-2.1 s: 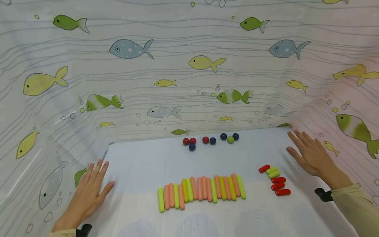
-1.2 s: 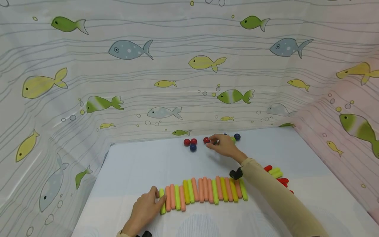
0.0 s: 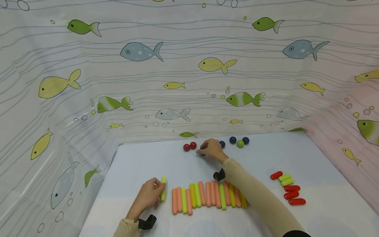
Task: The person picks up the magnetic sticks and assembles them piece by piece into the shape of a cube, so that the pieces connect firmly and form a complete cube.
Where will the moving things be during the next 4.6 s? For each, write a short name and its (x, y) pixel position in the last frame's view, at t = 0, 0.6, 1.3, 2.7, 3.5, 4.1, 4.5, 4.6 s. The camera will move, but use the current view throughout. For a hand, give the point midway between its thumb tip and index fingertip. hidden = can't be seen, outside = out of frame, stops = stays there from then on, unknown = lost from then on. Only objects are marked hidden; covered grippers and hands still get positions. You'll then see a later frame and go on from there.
long lime magnetic stick: (163, 188) (179, 168) (183, 169) (179, 167) stops
dark blue magnetic ball: (199, 153) (188, 152) (183, 155) (177, 156) stops
left hand: (161, 188) (176, 170) (179, 171) (175, 170) stops
right hand: (195, 151) (185, 150) (179, 154) (187, 146) (193, 145) (187, 169) (187, 190) (187, 190)

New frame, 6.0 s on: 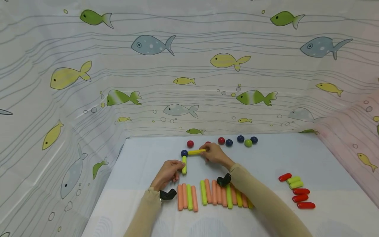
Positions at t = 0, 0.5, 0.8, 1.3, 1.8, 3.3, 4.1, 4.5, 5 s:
red magnetic ball: (208, 143) (208, 143) (208, 143) (208, 144) (210, 145) (207, 152) stops
long lime magnetic stick: (204, 193) (204, 193) (204, 193) (204, 193) (204, 193) (204, 193) (204, 193) (203, 192) (208, 170)
left hand: (181, 167) (179, 166) (177, 160) (184, 152) (185, 155) (185, 154) (183, 153) stops
right hand: (197, 152) (196, 153) (196, 152) (206, 144) (204, 146) (203, 160) (198, 186) (199, 186) (202, 167)

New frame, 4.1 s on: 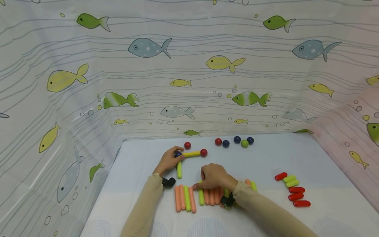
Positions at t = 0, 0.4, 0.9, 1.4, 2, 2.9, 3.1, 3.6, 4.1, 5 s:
long lime magnetic stick: (179, 169) (180, 169) (180, 168) (180, 168) (180, 168) hidden hidden (181, 180) (184, 177) (186, 177)
dark blue magnetic ball: (178, 154) (178, 155) (178, 154) (178, 153) (178, 154) hidden hidden hidden hidden (173, 172)
long lime magnetic stick: (201, 194) (201, 192) (205, 171) (206, 164) (206, 164) (206, 163) (205, 162) (199, 159) (196, 154) (194, 151)
dark blue magnetic ball: (226, 144) (226, 144) (226, 144) (226, 144) (226, 144) (226, 143) (226, 143) (225, 147) (216, 155) (207, 152)
left hand: (180, 154) (178, 155) (178, 154) (178, 154) (178, 154) (201, 158) (199, 158) (191, 156) (187, 151) (184, 150)
right hand: (196, 186) (196, 186) (200, 167) (202, 161) (202, 160) (217, 148) (222, 143) (220, 149) (212, 157) (202, 152)

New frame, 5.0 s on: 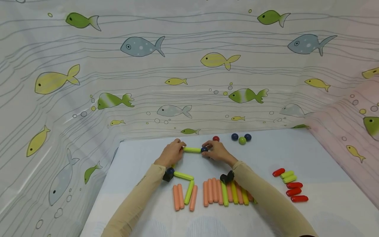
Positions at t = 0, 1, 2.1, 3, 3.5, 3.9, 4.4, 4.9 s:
long lime magnetic stick: (184, 176) (189, 176) (191, 172) (193, 171) stops
dark blue magnetic ball: (171, 171) (175, 175) (176, 172) (179, 171) stops
red magnetic ball: (216, 139) (216, 139) (216, 139) (217, 151) (211, 162) (207, 166) stops
long pink magnetic stick: (194, 198) (191, 205) (201, 201) stops
left hand: (181, 149) (178, 177) (180, 174) stops
right hand: (199, 151) (182, 200) (206, 151) (212, 153) (207, 165) (203, 169) (202, 167) (192, 188)

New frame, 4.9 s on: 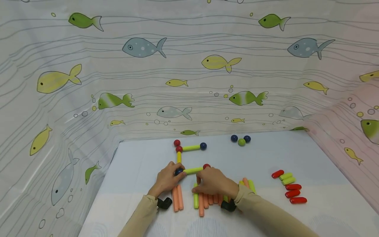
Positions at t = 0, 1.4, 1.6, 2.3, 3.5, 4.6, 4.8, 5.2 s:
long lime magnetic stick: (196, 196) (209, 155) (208, 156) stops
long pink magnetic stick: (201, 204) (201, 204) (201, 204) (201, 204) (201, 204) (197, 205) (198, 190) (199, 162)
right hand: (193, 189) (205, 152) (205, 154) (202, 155) (195, 191) (195, 198) (196, 186) (199, 159)

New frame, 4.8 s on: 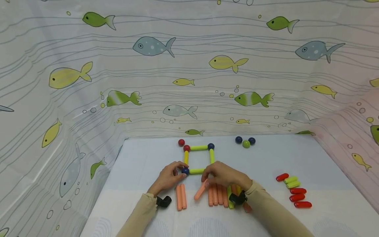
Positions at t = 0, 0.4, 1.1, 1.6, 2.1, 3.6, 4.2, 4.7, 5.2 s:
long pink magnetic stick: (201, 190) (203, 162) (196, 162) stops
short red magnetic stick: (282, 177) (282, 177) (282, 177) (282, 177) (282, 177) (267, 171) (221, 149) (204, 152) (204, 153)
left hand: (183, 172) (183, 172) (183, 172) (185, 169) (190, 167) stops
right hand: (200, 185) (203, 158) (195, 158) (194, 158) (197, 157) (265, 172) (217, 152) (201, 154) (200, 156)

